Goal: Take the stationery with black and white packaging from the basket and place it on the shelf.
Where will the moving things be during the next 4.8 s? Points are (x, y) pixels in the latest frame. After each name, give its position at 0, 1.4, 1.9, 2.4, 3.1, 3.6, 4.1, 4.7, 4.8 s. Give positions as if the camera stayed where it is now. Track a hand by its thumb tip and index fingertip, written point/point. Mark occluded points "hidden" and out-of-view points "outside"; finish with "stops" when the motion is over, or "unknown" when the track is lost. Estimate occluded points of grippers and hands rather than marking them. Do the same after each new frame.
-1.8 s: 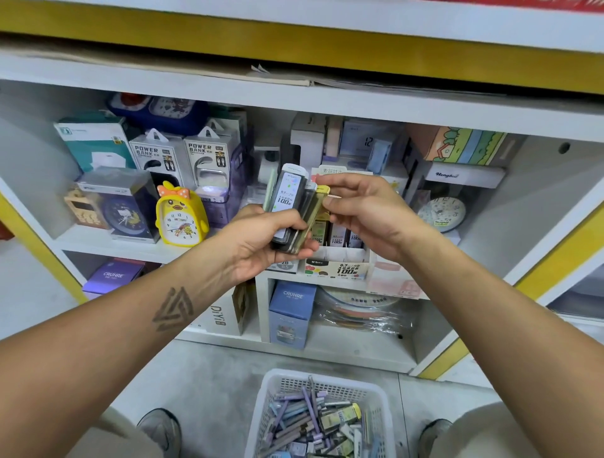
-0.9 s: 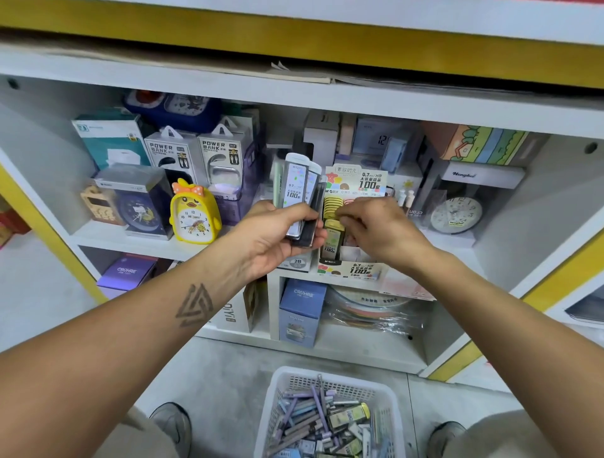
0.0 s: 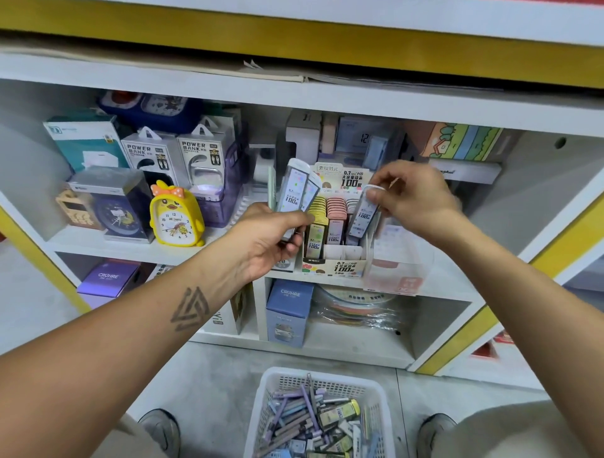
white-capped black pencil lead case: (363, 213) (359, 221) (356, 230) (356, 230) hidden hidden hidden hidden hidden
white-capped black pencil lead case: (293, 194) (306, 203) (321, 214) (330, 207) (354, 246) stops
slim white lead tube: (310, 196) (323, 216) (333, 228) (327, 224) (319, 219) (318, 218) (294, 217) (277, 213) (276, 201)
slim white lead tube: hidden hidden hidden hidden (306, 215) (286, 208) (245, 196) (207, 197) (205, 196)
slim blue lead tube: hidden hidden (315, 199) (303, 199) (303, 193) (280, 184) (234, 172) (196, 174) (193, 172)
slim green lead tube: (272, 188) (293, 194) (308, 196) (290, 195) (290, 191) (266, 182) (219, 173) (180, 172) (177, 171)
left hand: (315, 222)/(305, 216) (324, 215)/(324, 221) (337, 210)/(337, 228) (305, 206)/(315, 223) (307, 203)/(316, 220) (284, 190)/(295, 210) (241, 175)/(258, 195) (201, 179)/(219, 200) (196, 178)/(215, 199)
right hand: (367, 193)/(370, 190) (363, 200)/(362, 197) (328, 192)/(332, 184) (356, 178)/(356, 173) (352, 199)/(347, 201) (333, 221)/(337, 210) (293, 230)/(282, 193) (280, 195)/(277, 188) (283, 185)/(278, 178)

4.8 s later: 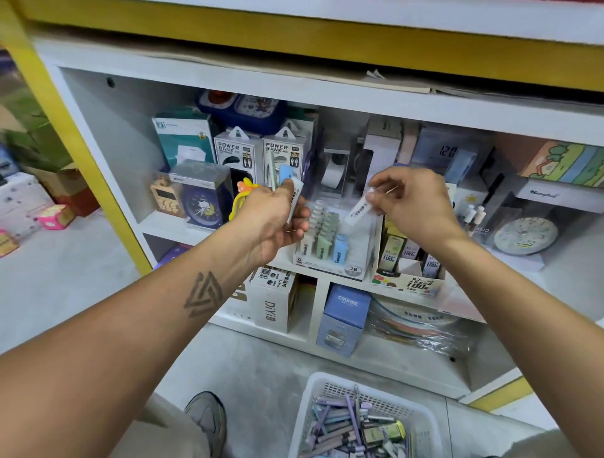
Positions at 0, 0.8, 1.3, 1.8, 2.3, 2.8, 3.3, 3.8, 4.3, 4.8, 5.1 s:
slim white lead tube: (360, 210) (326, 199) hidden hidden hidden hidden hidden hidden hidden hidden hidden
slim white lead tube: (294, 198) (290, 195) (296, 201) (304, 198) (325, 197) (331, 182) (324, 194) hidden hidden hidden hidden
slim blue lead tube: (287, 175) (279, 173) (287, 176) (284, 177) (270, 167) (283, 173) (286, 176) (298, 185) (347, 204) (348, 232) (359, 216)
slim green lead tube: (273, 172) (266, 170) (274, 173) (267, 172) (256, 162) (269, 167) (273, 172) (284, 173) (308, 175) (330, 176) hidden
left hand: (289, 180)/(303, 202) (284, 179)/(299, 197) (293, 185)/(307, 199) (285, 186)/(299, 198) (273, 174)/(289, 191) (286, 182)/(300, 196) (290, 184)/(304, 199) (304, 186)/(317, 204) (329, 198)/(338, 212) (341, 200)/(346, 210) (318, 190)/(321, 202)
right hand: (368, 194)/(366, 187) (333, 193)/(327, 192) (307, 171)/(302, 181) (316, 193)/(315, 185) (318, 206)/(316, 174) (345, 170)/(337, 162) (335, 192)/(330, 190) (322, 175)/(314, 177) (364, 200)/(367, 196) (352, 224)/(351, 210) (379, 210)/(373, 201)

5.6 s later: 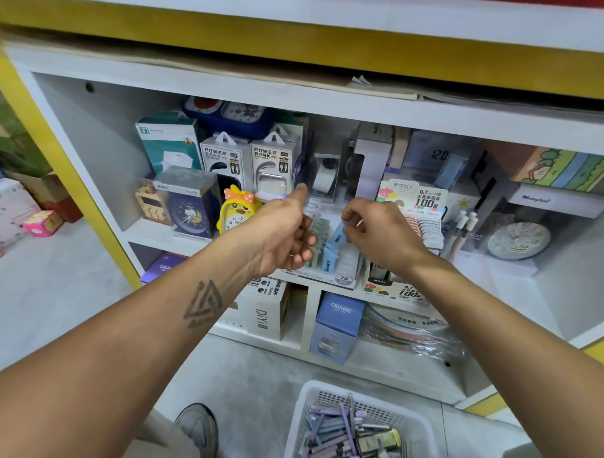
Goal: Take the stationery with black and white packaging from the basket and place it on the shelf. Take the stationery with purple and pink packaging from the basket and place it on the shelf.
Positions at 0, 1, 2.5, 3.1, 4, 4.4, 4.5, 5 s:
slim blue lead tube: (337, 237) (331, 250) stops
slim green lead tube: hidden (314, 211) (329, 218) (324, 227) hidden hidden hidden hidden
left hand: (304, 187)/(310, 225) (324, 245)/(331, 247) (293, 271)/(314, 228) (292, 274)/(313, 232) outside outside/(331, 443) outside/(334, 442) outside/(338, 452)
right hand: (349, 226)/(344, 225) (346, 230)/(327, 223) (344, 202)/(344, 196) (341, 220)/(324, 211) outside outside outside outside

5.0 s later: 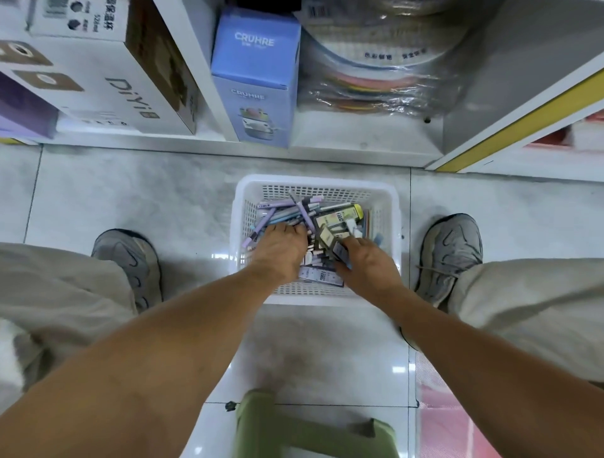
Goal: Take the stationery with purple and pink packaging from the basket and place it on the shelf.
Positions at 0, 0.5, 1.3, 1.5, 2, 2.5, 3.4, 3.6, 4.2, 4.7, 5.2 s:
bunch of pens and lead cases: (291, 247) (287, 258) (282, 171) hidden hidden hidden hidden hidden hidden hidden hidden
left hand: (286, 264)/(295, 238) (297, 272)/(291, 254) (313, 193)/(322, 212) (369, 1)/outside unknown
right hand: (335, 260)/(346, 249) (352, 250)/(358, 245) (394, 132)/(385, 111) unknown

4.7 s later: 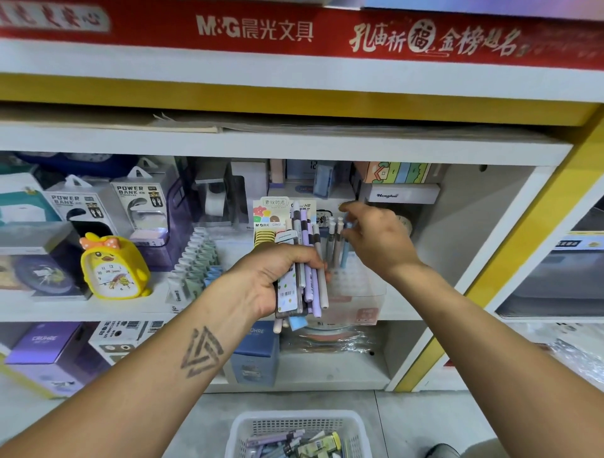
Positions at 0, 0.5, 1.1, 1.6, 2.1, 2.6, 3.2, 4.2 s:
bunch of pens and lead cases: (301, 267) (299, 268) (300, 268) (302, 270) (302, 267) (293, 265) (293, 266) (313, 271)
grey mechanical pencil: hidden (319, 270) (321, 272) (324, 272) (356, 246) (339, 250) (331, 252) hidden
left hand: (320, 274)/(321, 263) (318, 275)/(321, 262) (321, 275)/(322, 262) (324, 276)/(329, 266) (324, 270)/(322, 258) (314, 268)/(313, 258) (315, 270)/(314, 259) (341, 280)/(349, 266)
right hand: (347, 226)/(343, 206) (361, 221)/(344, 210) (352, 219)/(348, 219) (355, 220)/(349, 218) (369, 204)/(371, 201) (353, 221)/(353, 224) (341, 236)/(332, 226) (341, 222)/(339, 223)

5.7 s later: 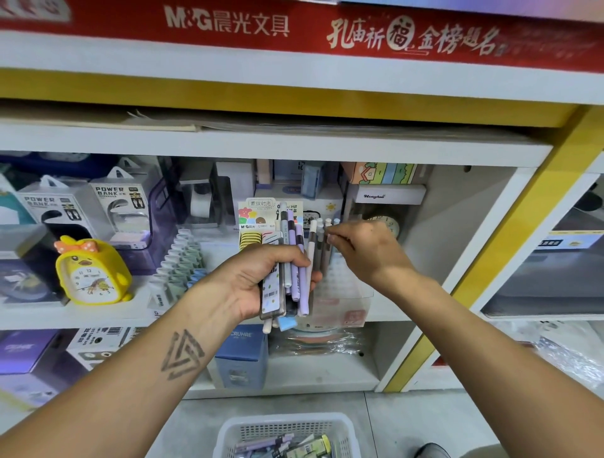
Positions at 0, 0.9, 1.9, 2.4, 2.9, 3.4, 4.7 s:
white mechanical pencil: (311, 257) (332, 255) (328, 250) stops
purple mechanical pencil: (303, 272) (301, 275) (357, 240) (343, 247) stops
light grey mechanical pencil: hidden hidden (305, 262) (307, 264) (318, 262) (337, 247) hidden
purple mechanical pencil: hidden hidden hidden (297, 262) (308, 262) (290, 259) (344, 247)
left hand: (309, 271)/(309, 263) (303, 264)/(306, 257) (304, 265)/(306, 257) (304, 270)/(307, 261) (316, 275)/(322, 265) (297, 261)/(298, 256) (312, 270)/(319, 267)
right hand: (333, 232)/(331, 237) (343, 225)/(342, 227) (374, 205)/(372, 201) (361, 223)/(355, 229) (327, 218)/(330, 213) (352, 216)/(355, 210) (360, 207)/(362, 203)

